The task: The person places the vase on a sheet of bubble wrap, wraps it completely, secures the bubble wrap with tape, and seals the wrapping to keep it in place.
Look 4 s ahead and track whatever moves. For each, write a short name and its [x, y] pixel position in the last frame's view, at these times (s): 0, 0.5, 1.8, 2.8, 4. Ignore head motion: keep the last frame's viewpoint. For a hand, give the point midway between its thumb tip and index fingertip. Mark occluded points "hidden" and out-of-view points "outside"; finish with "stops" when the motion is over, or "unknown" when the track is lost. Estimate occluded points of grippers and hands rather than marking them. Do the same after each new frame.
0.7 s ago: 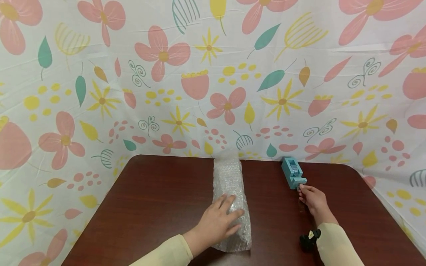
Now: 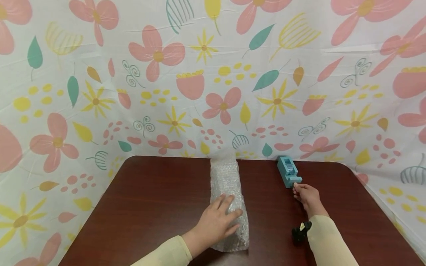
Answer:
strip of clear tape: [294, 186] [294, 190] [278, 180] [253, 180] [230, 184]
right hand: [300, 186] [300, 188] [279, 167] [254, 175] [235, 184]

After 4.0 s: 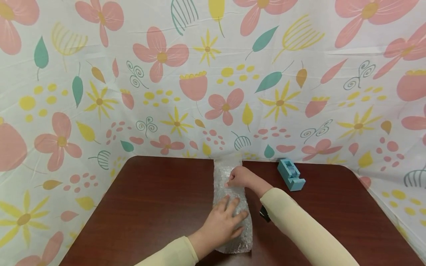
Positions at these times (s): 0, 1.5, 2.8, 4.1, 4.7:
strip of clear tape: [232, 185] [241, 190] [236, 193] [237, 193] hidden
right hand: [237, 185] [257, 193] [246, 197] stops

